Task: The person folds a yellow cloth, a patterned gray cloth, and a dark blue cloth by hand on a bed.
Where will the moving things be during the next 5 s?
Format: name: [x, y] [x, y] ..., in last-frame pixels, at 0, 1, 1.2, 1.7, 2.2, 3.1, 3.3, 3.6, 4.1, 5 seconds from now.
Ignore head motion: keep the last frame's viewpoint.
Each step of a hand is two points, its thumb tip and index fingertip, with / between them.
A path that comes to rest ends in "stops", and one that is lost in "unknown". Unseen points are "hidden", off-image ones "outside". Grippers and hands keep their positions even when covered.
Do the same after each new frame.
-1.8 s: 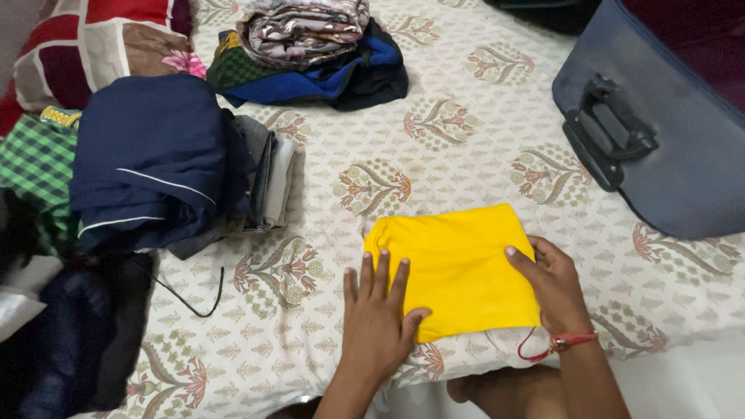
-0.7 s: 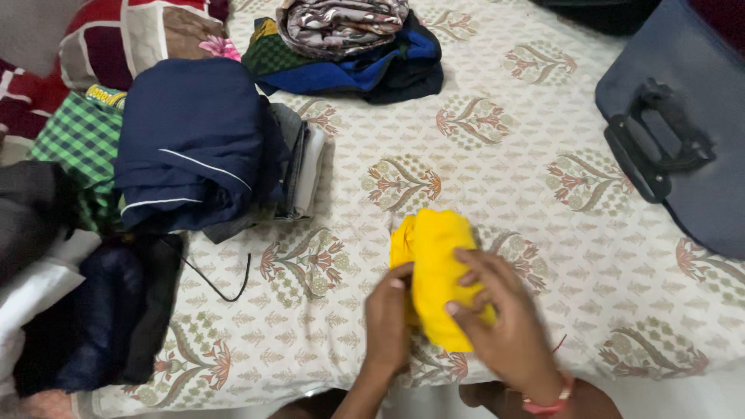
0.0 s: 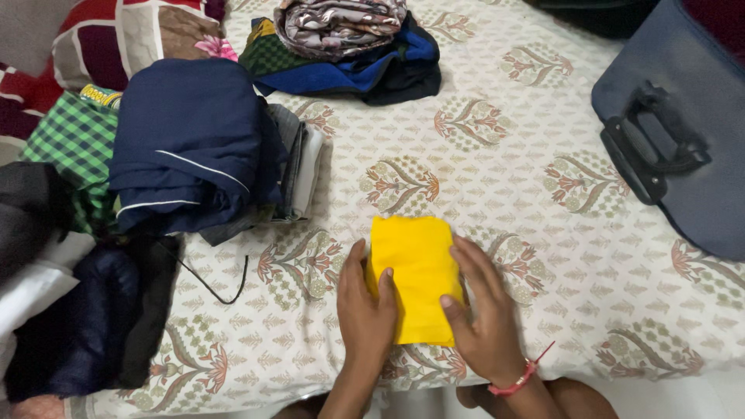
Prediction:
yellow cloth: [414, 279] [415, 281] [414, 281] [408, 287] [412, 288] [401, 300] [402, 299] [389, 300] [360, 288] [187, 122]
left hand: [385, 274]/[360, 245] [401, 282]/[384, 249] [391, 286]/[355, 258] [389, 289]/[361, 268] [371, 287]/[344, 256] [394, 302]/[358, 248] [389, 295]/[358, 248] [368, 287]/[353, 252] [328, 274]/[319, 243] [126, 86]/[21, 22]
right hand: [447, 294]/[455, 250] [446, 282]/[469, 239] [436, 285]/[465, 238] [442, 287]/[440, 252] [436, 309]/[445, 245] [417, 313]/[418, 251] [415, 308]/[423, 247] [418, 319]/[414, 250] [437, 287]/[412, 242] [417, 288]/[401, 245]

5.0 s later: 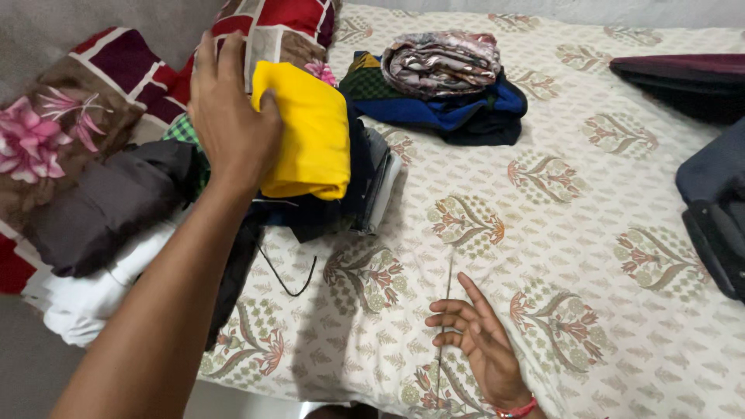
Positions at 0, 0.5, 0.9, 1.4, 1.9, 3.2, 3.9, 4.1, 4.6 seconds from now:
yellow cloth: [300, 132] [316, 153] [313, 152] [308, 152] [315, 147] [302, 145] stops
gray floral cloth: [441, 63] [441, 63] [441, 63] [441, 63] [441, 63] [441, 63] [428, 87] [456, 134] [476, 214]
left hand: [275, 98]/[225, 43] [343, 165]/[336, 121] [335, 167]/[329, 123] [323, 160]/[320, 124] [335, 150]/[324, 105] [420, 257]/[425, 244] [419, 254]/[423, 245] [402, 246]/[402, 231] [388, 255]/[388, 238]
right hand: [473, 321]/[460, 277] [498, 303]/[474, 260] [531, 274]/[485, 250] [536, 273]/[489, 247] [527, 275]/[485, 251] [469, 167]/[472, 145] [435, 152]/[421, 128] [453, 208]/[454, 185] [523, 292]/[532, 287]

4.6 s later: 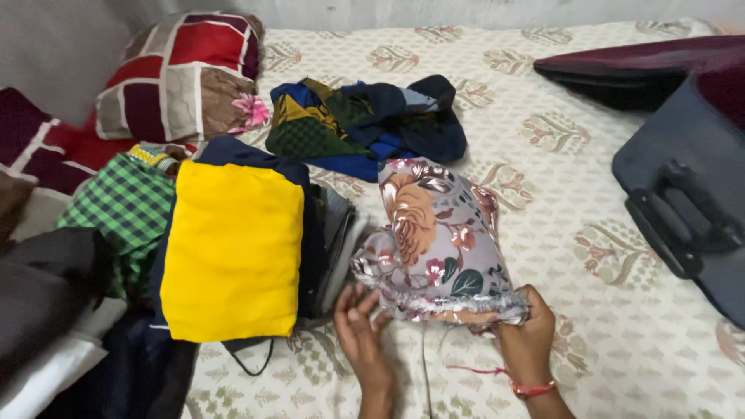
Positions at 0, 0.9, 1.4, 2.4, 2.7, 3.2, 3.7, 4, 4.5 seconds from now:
gray floral cloth: [436, 244] [459, 265] [438, 279] [463, 310] [503, 293] [507, 293] [612, 349] [499, 350] [450, 334]
left hand: [353, 313]/[350, 289] [306, 267]/[251, 295] [322, 270]/[296, 266] [430, 318]/[390, 281] outside/[429, 294] [431, 354]/[443, 317] outside/[347, 391] [366, 340]/[370, 343] [319, 327]/[298, 306]
right hand: [497, 317]/[505, 312] [538, 325]/[543, 305] [500, 348]/[512, 333] [517, 318]/[485, 300] [582, 314]/[548, 294] [596, 294]/[553, 270] outside [740, 358]/[726, 257] [525, 328]/[552, 280]

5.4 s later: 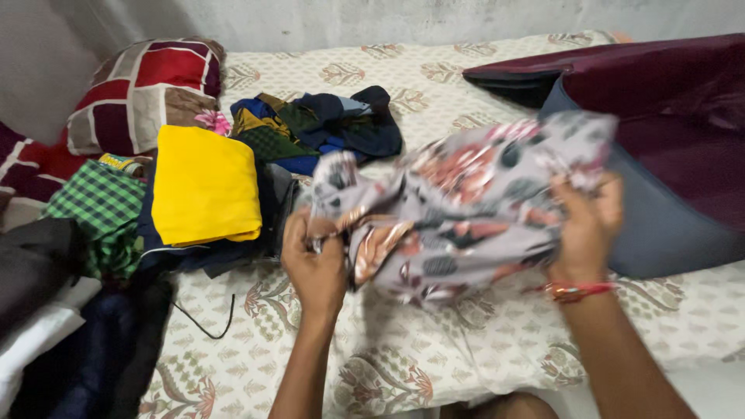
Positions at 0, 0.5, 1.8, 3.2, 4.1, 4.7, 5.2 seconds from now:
gray floral cloth: [448, 212] [447, 291] [444, 295] [492, 356] [439, 360] [440, 350] [450, 337]
left hand: [331, 237]/[328, 217] [308, 369]/[289, 353] [314, 397]/[304, 370] [209, 300]/[188, 286] outside/[202, 389] outside [308, 400]/[304, 373]
right hand: [557, 178]/[577, 173] [573, 346]/[584, 353] [504, 383]/[495, 354] [630, 267]/outside outside [625, 373]/[614, 337] [657, 348]/[648, 318]

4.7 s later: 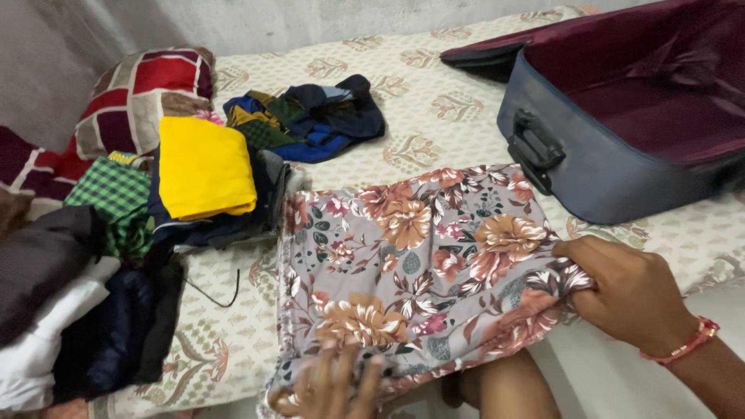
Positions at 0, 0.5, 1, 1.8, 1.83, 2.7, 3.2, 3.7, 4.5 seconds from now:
gray floral cloth: [419, 279] [425, 264] [435, 255] [427, 248] [427, 244] [417, 242] [423, 248] [415, 245] [423, 240]
left hand: [374, 379]/[371, 357] [309, 324]/[303, 299] [336, 323]/[332, 319] [318, 261]/[328, 229] [319, 243]/[327, 204] [329, 319]/[351, 288] [347, 270]/[348, 247] [320, 192]/[326, 184] [332, 187]/[346, 139]
right hand: [572, 283]/[562, 254] [598, 260]/[590, 236] [595, 287]/[596, 261] [574, 256]/[560, 234] [571, 231]/[559, 211] [557, 301]/[540, 280] [523, 258]/[509, 242] [456, 155]/[445, 137] [474, 166]/[465, 144]

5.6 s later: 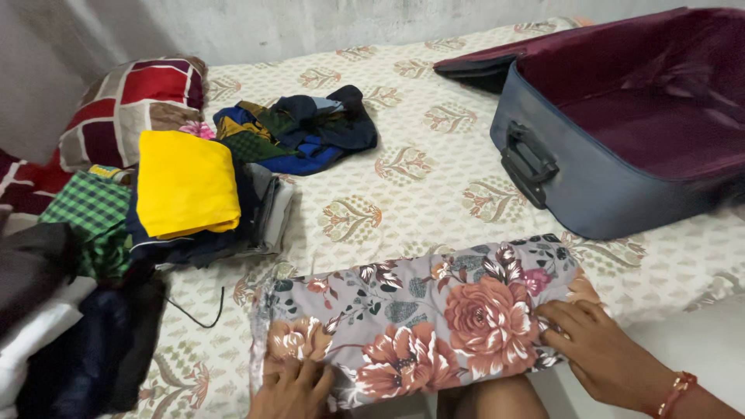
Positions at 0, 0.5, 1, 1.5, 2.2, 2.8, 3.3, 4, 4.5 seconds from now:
gray floral cloth: [425, 324] [423, 322] [427, 309] [439, 312] [419, 314] [426, 308] [398, 312] [371, 315] [373, 311]
left hand: [332, 398]/[327, 360] [384, 309]/[361, 267] [369, 292]/[345, 258] [389, 282]/[370, 256] [388, 283]/[368, 258] [423, 309]/[407, 272] [453, 328]/[436, 284] [418, 321]/[393, 277] [410, 312]/[388, 256]
right hand: [573, 357]/[543, 336] [464, 289]/[455, 255] [453, 279]/[455, 243] [440, 276]/[447, 245] [531, 264]/[569, 246] [519, 250]/[561, 221] [502, 286]/[524, 228] [395, 341]/[399, 280] [482, 286]/[495, 245]

